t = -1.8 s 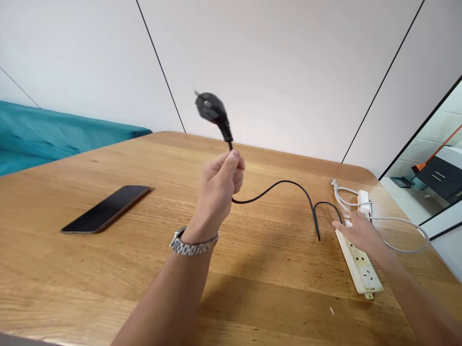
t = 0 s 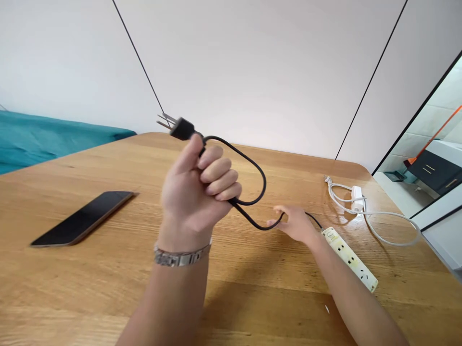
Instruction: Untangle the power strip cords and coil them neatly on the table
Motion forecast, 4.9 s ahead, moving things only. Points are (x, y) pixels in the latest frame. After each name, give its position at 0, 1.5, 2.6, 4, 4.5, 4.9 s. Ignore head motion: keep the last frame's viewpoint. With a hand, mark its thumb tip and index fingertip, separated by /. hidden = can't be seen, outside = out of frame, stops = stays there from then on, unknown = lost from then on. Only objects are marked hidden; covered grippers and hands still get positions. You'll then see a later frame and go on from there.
cream power strip with black cord: (349, 259) (355, 273) (366, 273) hidden (370, 273) (376, 260)
white power strip with white cord: (357, 199) (361, 199) (311, 194) hidden (308, 203) (310, 215)
left hand: (198, 130)/(200, 170) (280, 177)/(259, 195) (296, 182)/(285, 197) unknown
right hand: (267, 224)/(271, 210) (335, 197)/(335, 191) (314, 205)/(313, 207) (273, 214)/(291, 186) (298, 203)/(295, 206) (311, 194)/(316, 203)

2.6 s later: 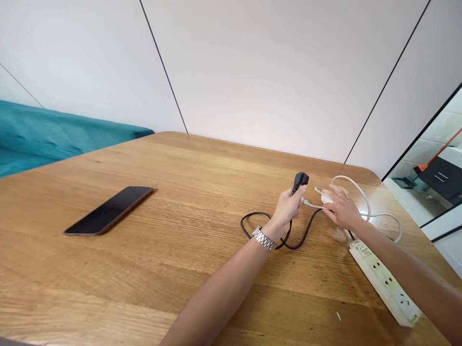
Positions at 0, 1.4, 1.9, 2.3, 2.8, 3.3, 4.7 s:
cream power strip with black cord: (383, 281) hidden (382, 282) (389, 268) (417, 297) (413, 272) (406, 269)
white power strip with white cord: (328, 198) hidden (322, 206) (323, 218) (325, 224) (321, 223) (318, 221)
right hand: (324, 208)/(323, 210) (287, 215)/(306, 189) (308, 206)/(306, 208) (322, 198)/(327, 206) (332, 186)/(335, 193) (332, 182)/(329, 195) (333, 182)/(338, 196)

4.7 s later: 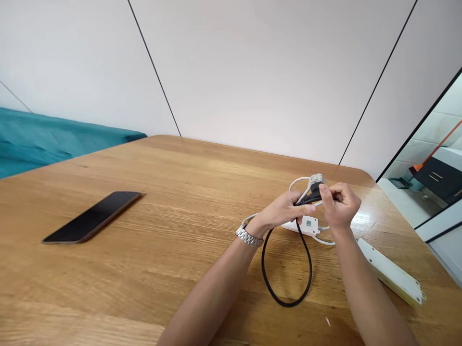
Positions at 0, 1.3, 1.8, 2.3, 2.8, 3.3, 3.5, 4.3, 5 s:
cream power strip with black cord: (390, 272) (407, 282) (415, 286) (379, 261) (408, 283) (409, 292) (406, 291) (402, 292) (342, 273)
white power strip with white cord: (303, 225) (316, 225) (307, 224) (303, 224) (326, 241) (302, 247) (299, 245) (286, 229) (283, 233)
left hand: (320, 208)/(306, 212) (325, 225)/(316, 219) (310, 237)/(315, 196) (300, 198)/(289, 205) (336, 245)/(309, 249) (313, 193)/(317, 189) (313, 201)/(318, 181) (327, 301)/(338, 237) (332, 300)/(344, 275)
right hand: (320, 184)/(326, 199) (346, 176)/(347, 183) (389, 171)/(386, 187) (438, 181)/(444, 194) (322, 182)/(318, 198) (325, 196)/(313, 231) (314, 192)/(312, 210) (319, 213)/(314, 213) (352, 259)/(347, 243)

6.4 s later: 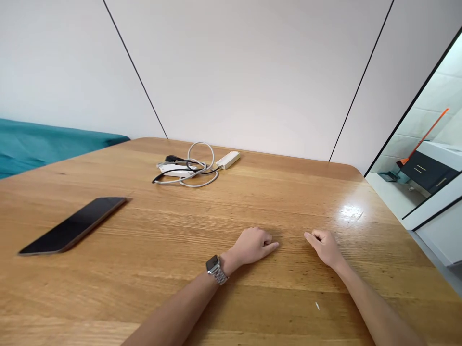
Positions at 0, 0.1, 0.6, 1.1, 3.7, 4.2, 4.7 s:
cream power strip with black cord: (228, 160) (228, 160) (228, 160) (228, 160) (236, 162) (235, 164) (234, 168)
white power strip with white cord: (175, 170) (175, 170) (175, 170) (175, 170) (231, 191) (240, 191) (241, 198)
left hand: (277, 242)/(261, 253) (277, 242)/(260, 252) (263, 225)/(252, 234) (261, 222)/(253, 227) (205, 194)/(201, 189) (218, 195)/(221, 190) (235, 200)/(225, 201)
right hand: (306, 232)/(318, 244) (309, 231)/(322, 243) (333, 218)/(340, 232) (340, 213)/(336, 220) (322, 220)/(325, 213) stops

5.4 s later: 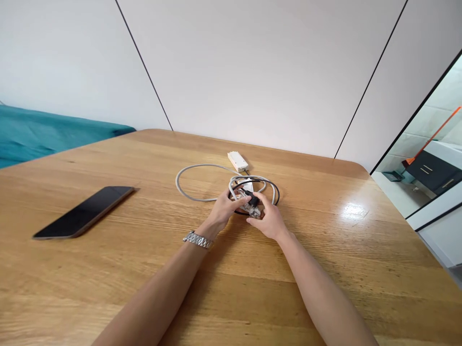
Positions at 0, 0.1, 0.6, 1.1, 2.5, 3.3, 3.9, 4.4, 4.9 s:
cream power strip with black cord: (238, 161) (238, 162) (238, 163) (244, 170) (240, 168) stops
left hand: (253, 197)/(246, 188) (252, 196)/(245, 188) (237, 182)/(238, 197) (255, 206)/(251, 214) (285, 203)/(288, 204) (314, 282)/(314, 280) (341, 276)/(330, 274) (321, 291)/(316, 278) outside/(344, 309)
right hand: (247, 220)/(250, 193) (249, 221)/(252, 194) (254, 216)/(255, 191) (255, 196)/(242, 208) (223, 243)/(215, 234) (322, 278)/(324, 251) (347, 231)/(336, 238) (338, 232)/(342, 241) (338, 227)/(341, 240)

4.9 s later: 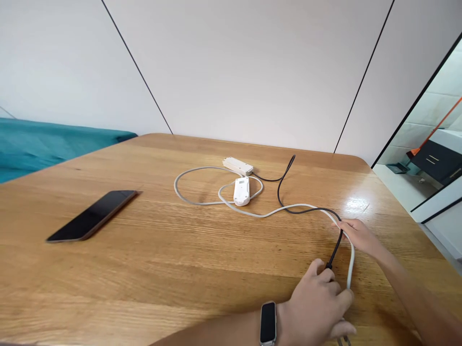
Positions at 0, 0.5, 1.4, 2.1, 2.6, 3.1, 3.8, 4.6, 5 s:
cream power strip with black cord: (238, 166) (239, 166) (239, 167) (237, 165) (226, 159) (237, 164) (260, 167) (277, 188) (262, 170)
left hand: (356, 344)/(342, 303) (303, 303)/(321, 305) outside (363, 241)/(356, 192) (235, 133)/(265, 159) (191, 136)/(202, 169) (294, 162)/(285, 177) (283, 151)/(279, 165) (130, 117)/(183, 147)
right hand: (336, 222)/(340, 235) (329, 225)/(330, 219) (346, 217)/(354, 209) (352, 186)/(349, 184) (279, 207)/(276, 218) (304, 184)/(318, 198) (263, 220)/(287, 168) (282, 203)/(278, 189) (244, 255)/(263, 245)

